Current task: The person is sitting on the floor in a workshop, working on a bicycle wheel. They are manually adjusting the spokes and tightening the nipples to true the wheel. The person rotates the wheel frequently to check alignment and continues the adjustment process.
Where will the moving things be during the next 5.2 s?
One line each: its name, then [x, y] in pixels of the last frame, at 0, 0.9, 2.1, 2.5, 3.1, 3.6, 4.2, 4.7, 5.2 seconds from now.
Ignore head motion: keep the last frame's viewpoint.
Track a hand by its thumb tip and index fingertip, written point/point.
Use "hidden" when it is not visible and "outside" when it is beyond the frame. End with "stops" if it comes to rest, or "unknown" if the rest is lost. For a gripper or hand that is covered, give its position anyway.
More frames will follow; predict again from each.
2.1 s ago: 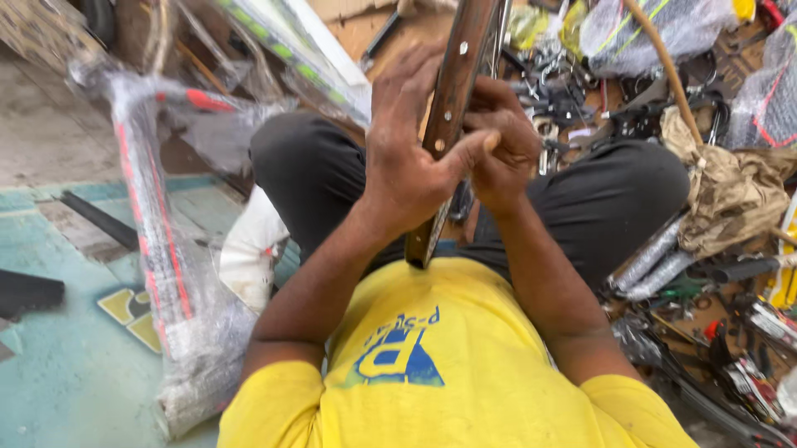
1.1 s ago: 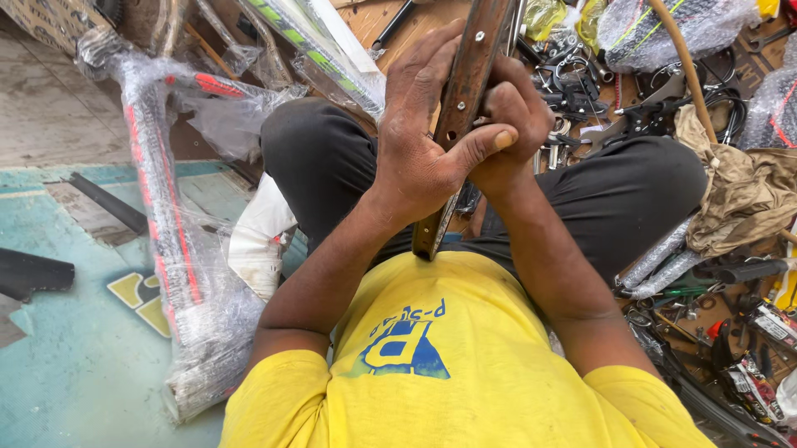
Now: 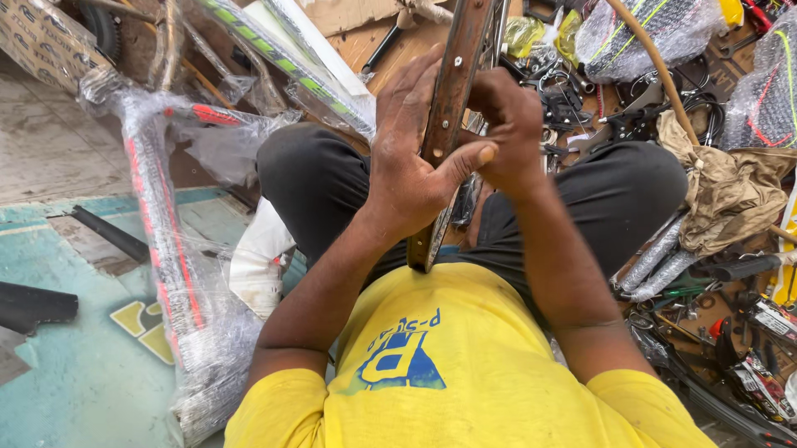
rusty spoked bicycle wheel: [457, 85] [479, 83] [479, 80] [470, 79] [463, 81] [460, 81] [468, 87] [461, 88] [457, 86]
left hand: [491, 155]/[441, 63] [446, 128]/[455, 94] [442, 125]/[449, 92] [441, 124]/[448, 91] [442, 123]/[446, 82] [440, 128]/[444, 82] [446, 135]/[451, 93] [488, 161]/[448, 79] [489, 161]/[446, 75]
right hand: [441, 128]/[449, 100] [453, 142]/[460, 124] [464, 158]/[464, 128] [450, 163]/[455, 114] [428, 135]/[431, 114] [453, 162]/[455, 121] [427, 146]/[436, 127] [461, 167]/[450, 127] [467, 143]/[466, 121]

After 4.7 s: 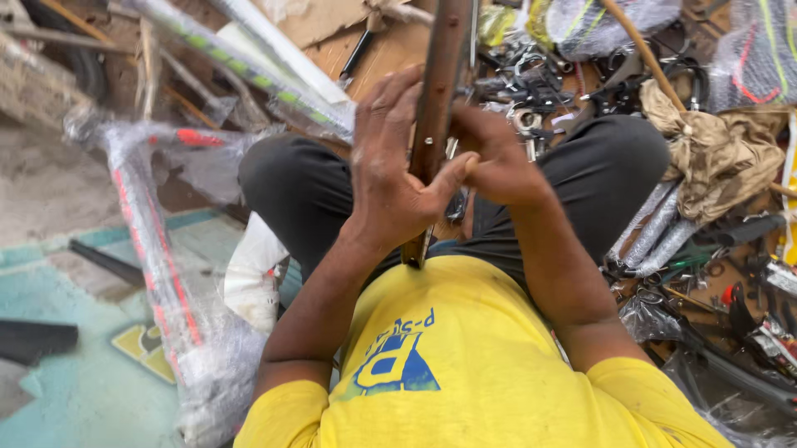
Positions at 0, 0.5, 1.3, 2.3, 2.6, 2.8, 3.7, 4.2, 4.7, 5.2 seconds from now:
rusty spoked bicycle wheel: [438, 90] [434, 88] [429, 88] [427, 83] [429, 82] [436, 78] [435, 82] [429, 77] [435, 85] [423, 70]
small metal spoke wrench: hidden hidden hidden [433, 149] [427, 155] hidden hidden hidden hidden [446, 133]
left hand: [475, 160]/[424, 82] [475, 160]/[422, 78] [391, 120]/[405, 78] [411, 126]/[404, 84] [406, 127]/[404, 86] [418, 130]/[411, 89] [411, 132]/[407, 91] [416, 118]/[406, 78] [392, 115]/[398, 88] [415, 120]/[405, 89]
right hand: [449, 168]/[433, 128] [451, 144]/[448, 121] [421, 127]/[422, 96] [402, 153]/[402, 129] [423, 172]/[427, 140] [403, 145]/[411, 123] [429, 155]/[417, 116] [422, 152]/[431, 134] [404, 125]/[407, 93] [402, 112]/[433, 117]

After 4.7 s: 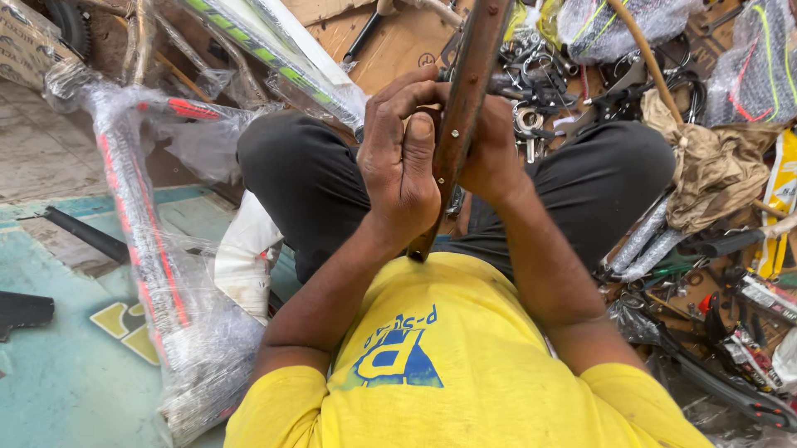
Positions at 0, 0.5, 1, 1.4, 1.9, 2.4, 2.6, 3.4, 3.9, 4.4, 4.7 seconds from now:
rusty spoked bicycle wheel: [466, 93] [454, 77] [438, 88] [436, 108] [448, 95] [439, 91] [436, 102] [430, 86] [437, 90] [454, 67] [454, 67]
small metal spoke wrench: hidden [467, 142] [445, 135] [451, 140] hidden hidden hidden hidden hidden [464, 114] hidden
left hand: [419, 120]/[428, 93] [441, 127]/[433, 94] outside/[449, 20] [450, 24]/[449, 34] [451, 58]/[461, 36] [428, 49]/[444, 24] [432, 48]/[446, 41] [404, 56]/[431, 29] [429, 45]/[441, 44] [442, 105]/[446, 72] [443, 106]/[441, 65]
right hand: [424, 129]/[432, 97] [425, 116]/[457, 125] [449, 132]/[452, 121] [451, 131]/[456, 118] [442, 174]/[440, 162] [435, 199]/[435, 177] [448, 186]/[431, 155] [395, 182]/[416, 161] [419, 205]/[417, 165] [460, 126]/[471, 107] [448, 112]/[448, 89]

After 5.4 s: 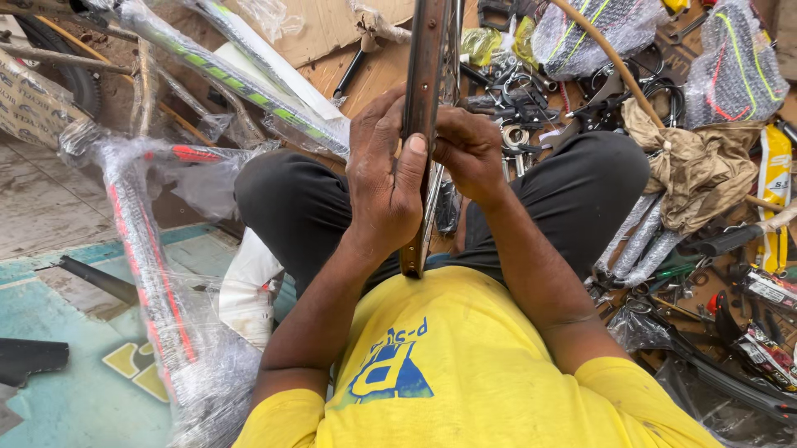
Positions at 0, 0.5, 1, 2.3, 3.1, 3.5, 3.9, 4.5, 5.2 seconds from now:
right hand: [426, 145]/[420, 125] [431, 161]/[427, 127] [444, 166]/[433, 139] [405, 162]/[401, 140] [427, 162]/[427, 131] [432, 175]/[435, 146] [405, 149]/[403, 134] [421, 150]/[427, 125] [432, 174]/[425, 149]

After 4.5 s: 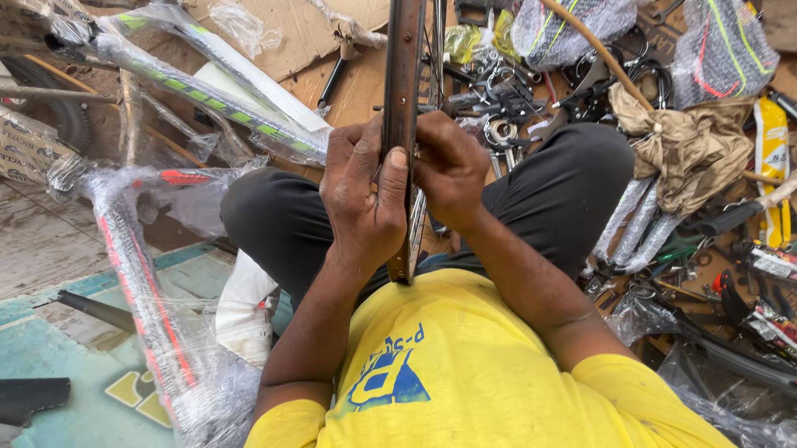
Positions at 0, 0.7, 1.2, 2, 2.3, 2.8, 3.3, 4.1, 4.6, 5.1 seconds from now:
small metal spoke wrench: [416, 156] [418, 156] [420, 156] [420, 155] hidden hidden hidden hidden [448, 115] hidden
left hand: [396, 152]/[388, 115] [392, 150]/[387, 109] [397, 156]/[386, 115] [395, 160]/[385, 118] [382, 153]/[376, 114] [393, 171]/[375, 112] [385, 151]/[369, 110] [395, 167]/[384, 126] [374, 160]/[354, 118] [289, 126]/[312, 113]
right hand: [400, 159]/[403, 134] [412, 184]/[403, 159] [417, 175]/[405, 143] [418, 179]/[393, 146] [404, 191]/[399, 167] [384, 156]/[384, 131] [375, 140]/[399, 147] [388, 155]/[381, 142] [474, 148]/[474, 126] [610, 177]/[605, 175]

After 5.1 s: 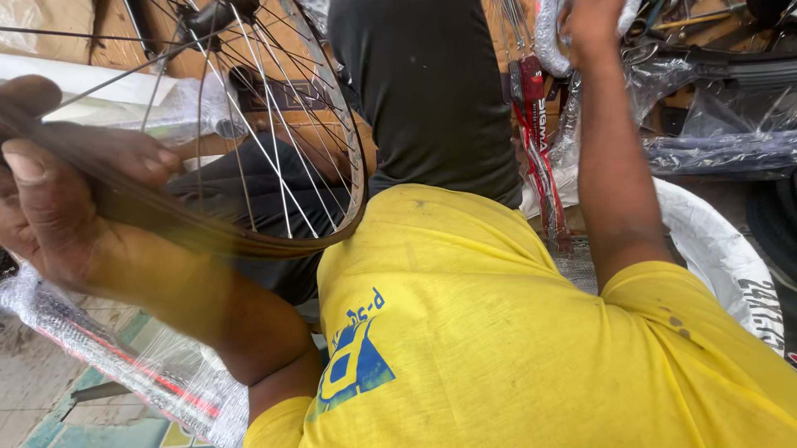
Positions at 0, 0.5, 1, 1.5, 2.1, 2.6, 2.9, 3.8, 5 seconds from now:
rusty spoked bicycle wheel: [205, 56] [280, 58] [286, 49] [282, 72] [249, 49] [251, 54] stops
small silver spoke nipple: hidden hidden hidden hidden hidden [273, 2] [255, 1] hidden hidden
left hand: [30, 158]/[70, 122] [109, 106]/[169, 119] [134, 88]/[176, 91] [214, 72]/[287, 48] [313, 92]/[253, 21] [338, 84]/[270, 1] [342, 79]/outside [350, 73]/outside [349, 72]/outside
right hand: [559, 8]/[553, 7] [543, 117]/[541, 122] [538, 105]/[537, 105] [503, 119]/[510, 129] [541, 35]/[533, 40] [291, 6]/outside [295, 1]/outside [265, 1]/outside [273, 20]/[277, 16]

